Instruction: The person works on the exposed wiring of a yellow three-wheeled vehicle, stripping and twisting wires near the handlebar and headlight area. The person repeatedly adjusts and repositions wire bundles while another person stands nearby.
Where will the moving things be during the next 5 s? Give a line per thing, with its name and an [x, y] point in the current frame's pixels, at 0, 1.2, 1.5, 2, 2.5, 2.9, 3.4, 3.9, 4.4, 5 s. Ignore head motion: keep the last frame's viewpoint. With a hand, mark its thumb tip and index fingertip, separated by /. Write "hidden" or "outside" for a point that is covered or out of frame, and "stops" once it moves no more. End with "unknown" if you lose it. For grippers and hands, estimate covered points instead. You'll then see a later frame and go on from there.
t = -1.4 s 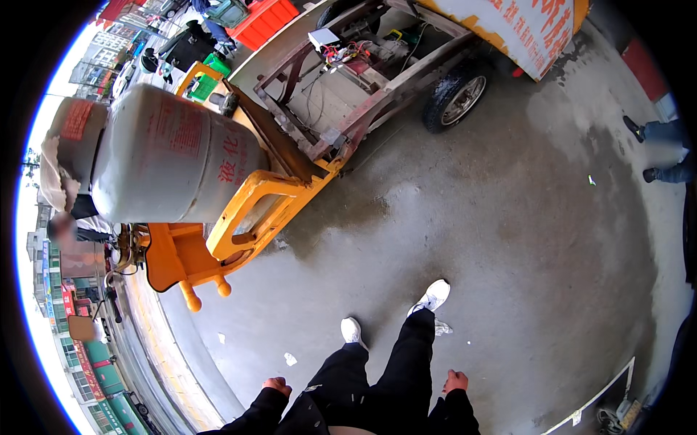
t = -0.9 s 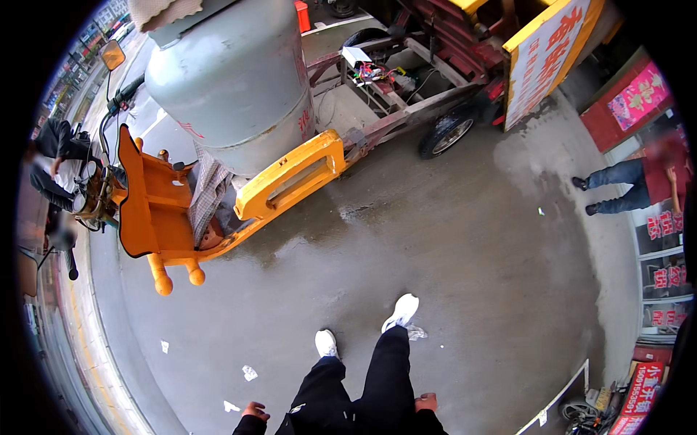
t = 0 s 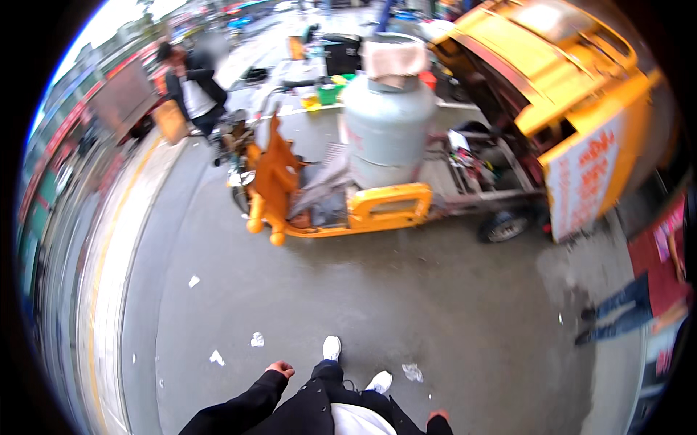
left hand: [293, 371]/[290, 370] [261, 390]/[260, 392] [247, 398]/[246, 398] [205, 364]/[206, 366] [185, 320]/[187, 323] [176, 288]/[176, 291] [176, 231]/[176, 233] [213, 180]/[215, 181] [228, 156]/[231, 156] [229, 159]/[235, 154]
right hand: [429, 409]/[429, 410] [387, 373]/[391, 373] [333, 332]/[337, 331] [264, 281]/[270, 282] [265, 250]/[266, 252] [250, 242]/[253, 245] [240, 223]/[242, 233] [217, 247]/[217, 246] [213, 250]/[215, 254] [218, 265]/[221, 270]

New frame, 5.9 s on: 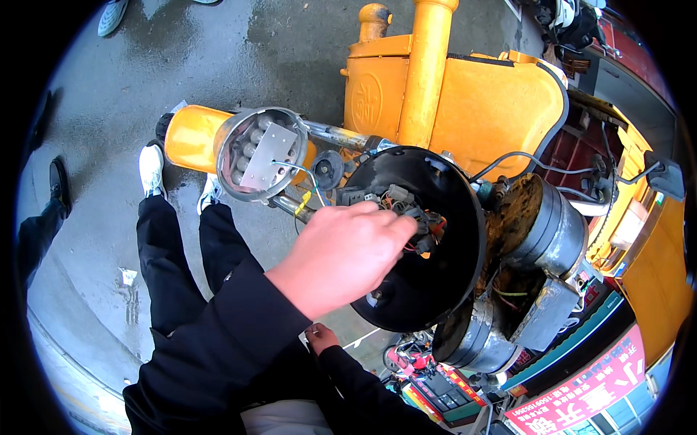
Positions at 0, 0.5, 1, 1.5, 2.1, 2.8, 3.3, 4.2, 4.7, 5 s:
left hand: [389, 256]/[403, 232] [395, 199]/[397, 196] [386, 203]/[387, 198] [396, 245]/[400, 244] [392, 219]/[390, 212] [393, 214]/[388, 211] [394, 211]/[398, 202] [391, 208]/[391, 202] [371, 212]/[376, 191] [396, 185]/[399, 164]
right hand: [305, 333]/[306, 332] [308, 335]/[309, 334] [303, 333]/[305, 332] [305, 334]/[306, 332] [303, 331]/[304, 331] [304, 330]/[306, 330] [304, 330]/[305, 329] [299, 323]/[300, 323] [263, 315]/[263, 315] [214, 327]/[212, 325]

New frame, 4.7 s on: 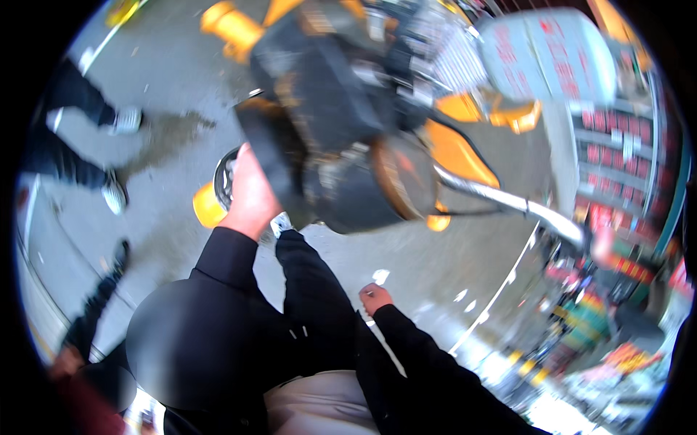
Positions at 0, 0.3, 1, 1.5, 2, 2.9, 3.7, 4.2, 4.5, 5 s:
left hand: [287, 161]/[287, 145] [294, 129]/[293, 114] [192, 113]/[203, 93] [173, 109]/[194, 94] [171, 111]/[190, 100] [160, 108]/[174, 94] [185, 131]/[192, 116] [260, 250]/[255, 252] [334, 183]/[324, 171] [337, 159]/[326, 145]
right hand: [360, 292]/[361, 293] [330, 325]/[329, 325] [315, 335]/[313, 335] [331, 288]/[329, 287] [316, 167]/[311, 170] [319, 172]/[312, 169] [322, 150]/[324, 156] [334, 149]/[332, 150] [339, 160]/[335, 157] [334, 159]/[331, 155]

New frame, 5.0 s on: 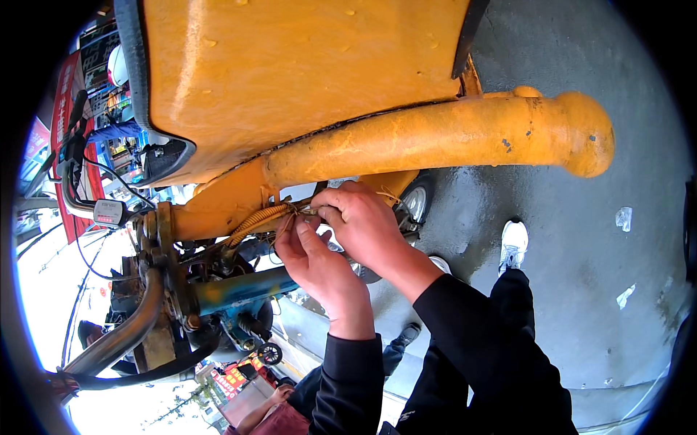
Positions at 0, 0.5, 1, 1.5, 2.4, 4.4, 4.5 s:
thin yellow wire: [304, 212] [292, 211] [285, 211] [289, 218] hidden [312, 203] [314, 202]
left hand: [300, 227]/[291, 216] [285, 224]/[281, 217] [293, 225]/[283, 219] [296, 228]/[290, 228] [297, 215]/[277, 213] [312, 213]/[323, 198] [314, 209]/[326, 194]
right hand: [326, 209]/[322, 205] [304, 211]/[304, 209] [300, 213]/[299, 209] [301, 213]/[299, 212] [294, 219]/[288, 224] [341, 211]/[341, 204] [338, 213]/[336, 206]

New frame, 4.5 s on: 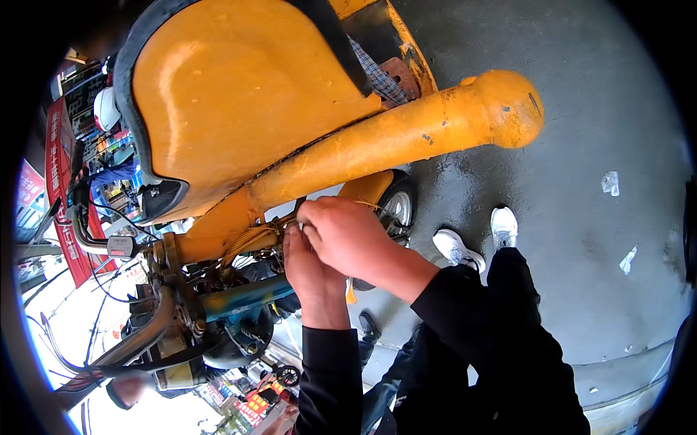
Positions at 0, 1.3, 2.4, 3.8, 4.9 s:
thin yellow wire: [294, 223] [262, 205] hidden [288, 221] [279, 238]
left hand: [296, 230]/[305, 215] [296, 214]/[276, 218] [296, 209]/[281, 203] [316, 211]/[292, 211] [310, 210]/[283, 214]
right hand: [311, 229]/[309, 224] [279, 221]/[272, 216] [272, 219]/[266, 214] [276, 230]/[275, 223] [243, 225]/[289, 242]

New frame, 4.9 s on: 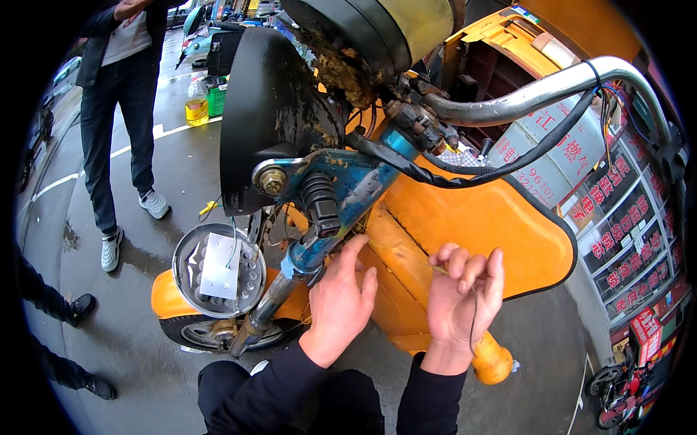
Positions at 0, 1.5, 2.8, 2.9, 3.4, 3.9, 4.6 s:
thin yellow wire: [433, 264] [374, 225] [421, 244] [416, 252] [346, 270] [332, 258] [392, 214]
left hand: [369, 271]/[361, 242] [343, 260]/[353, 251] [358, 255]/[356, 240] [355, 253]/[354, 237] [343, 248]/[353, 235] [349, 251]/[353, 242] [360, 242]/[363, 241]
right hand: [495, 255]/[466, 282] [381, 236]/[381, 228] [378, 226]/[380, 226] [374, 226]/[378, 226] [373, 232]/[376, 226] [372, 246]/[371, 243] [371, 230]/[369, 223]

